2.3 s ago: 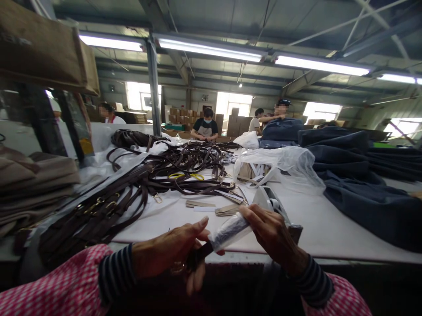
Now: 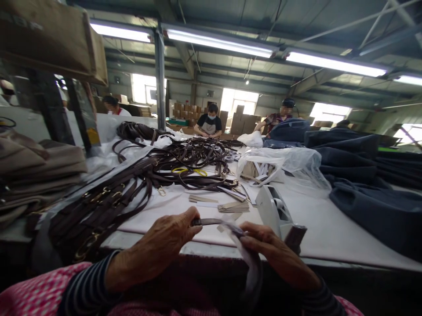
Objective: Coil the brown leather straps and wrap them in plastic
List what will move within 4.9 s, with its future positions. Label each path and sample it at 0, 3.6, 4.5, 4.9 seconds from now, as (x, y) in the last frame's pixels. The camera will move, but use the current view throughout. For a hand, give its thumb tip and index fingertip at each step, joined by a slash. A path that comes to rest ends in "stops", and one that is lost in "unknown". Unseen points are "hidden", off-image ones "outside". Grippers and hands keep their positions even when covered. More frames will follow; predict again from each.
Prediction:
brown leather strap in plastic sleeve: (228, 226) (200, 234) (198, 217) (201, 190)
left hand: (201, 227)/(196, 232) (209, 223)/(214, 227) (202, 192)/(207, 207) (200, 176)/(211, 179)

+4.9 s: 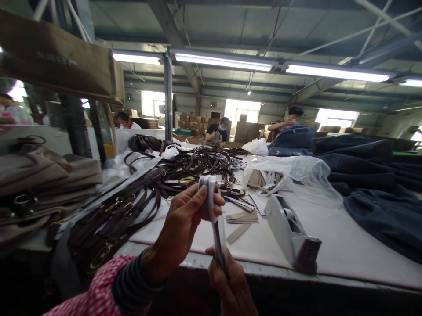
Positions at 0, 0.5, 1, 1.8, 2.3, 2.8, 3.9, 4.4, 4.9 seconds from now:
brown leather strap in plastic sleeve: (210, 200) (220, 204) (198, 234) (221, 243) (216, 243) (212, 246) (212, 231) (213, 227) (212, 224)
left hand: (210, 187)/(220, 190) (217, 212)/(223, 214) (198, 246)/(190, 248) (214, 259)/(211, 258) (210, 251)/(204, 255) (206, 245)/(201, 248) (202, 235)/(212, 238) (211, 233)/(212, 231) (215, 233)/(215, 229)
right hand: (216, 265)/(211, 251) (227, 240)/(216, 265) (243, 258)/(242, 255) (231, 226)/(228, 225) (227, 227)/(217, 225) (225, 236)/(215, 235) (223, 236)/(216, 232) (218, 232)/(214, 230) unknown

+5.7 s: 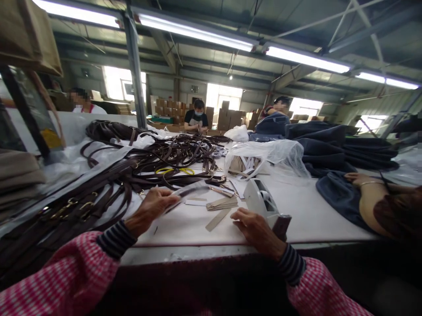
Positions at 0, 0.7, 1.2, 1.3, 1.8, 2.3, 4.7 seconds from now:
brown leather strap in plastic sleeve: (185, 192) (171, 212) (176, 217) (178, 217) (179, 215) (184, 211) (184, 228)
paper band strip: (218, 219) (206, 223) (187, 215) (187, 215) (188, 209) (191, 206) (188, 220)
left hand: (182, 198)/(174, 208) (169, 198)/(173, 200) (177, 201)/(180, 202) (181, 203)/(182, 205) (188, 203)/(185, 213) (193, 203)/(189, 214) (189, 229)/(187, 234)
right hand: (235, 221)/(232, 222) (213, 213)/(213, 219) (201, 215)/(194, 221) (200, 214)/(194, 221) (190, 221)/(194, 219) (201, 242)/(194, 220) (194, 226)/(196, 229)

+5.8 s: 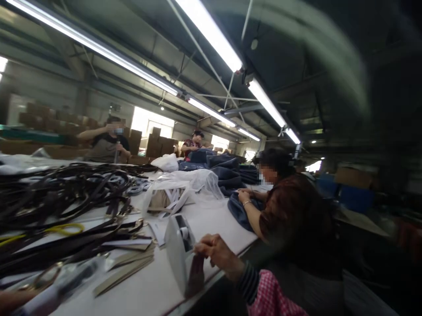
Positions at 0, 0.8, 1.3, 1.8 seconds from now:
brown leather strap in plastic sleeve: hidden hidden (46, 306) outside
paper band strip: hidden hidden (57, 302) (77, 309)
piece of clear tape: hidden (205, 264) (197, 297) (93, 297)
right hand: (196, 243)/(203, 252) (205, 260)/(208, 271) (190, 300)/(201, 313) (84, 311)/outside

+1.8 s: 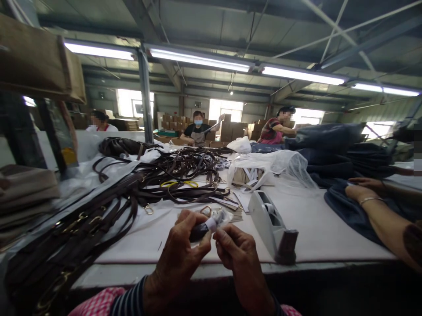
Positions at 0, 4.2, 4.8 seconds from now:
brown leather strap in plastic sleeve: hidden (279, 209) (282, 307)
left hand: (207, 231)/(210, 226) (278, 229)/(280, 237) (289, 282)/(249, 285)
right hand: (216, 227)/(217, 241) (333, 181)/(300, 190) (307, 288)/(281, 267)

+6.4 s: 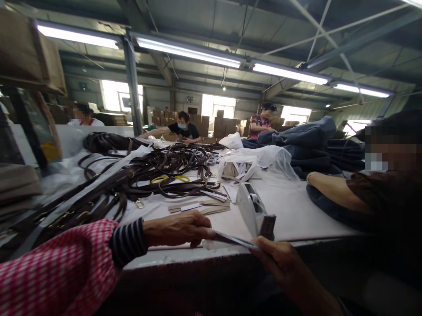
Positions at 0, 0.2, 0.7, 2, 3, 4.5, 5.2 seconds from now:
brown leather strap in plastic sleeve: (234, 241) (229, 242) (229, 238) (225, 209) (209, 265) (208, 270) (204, 219)
left hand: (222, 238)/(199, 246) (212, 245)/(198, 247) (202, 236)/(193, 252) (215, 200)/(225, 205) (206, 278)/(195, 281) (209, 273)/(201, 284) (203, 202)/(214, 211)
right hand: (250, 249)/(254, 263) (252, 252)/(262, 265) (258, 244)/(263, 246) (229, 227)/(226, 239) (213, 276)/(220, 282) (222, 259)/(218, 267) (205, 248)/(199, 254)

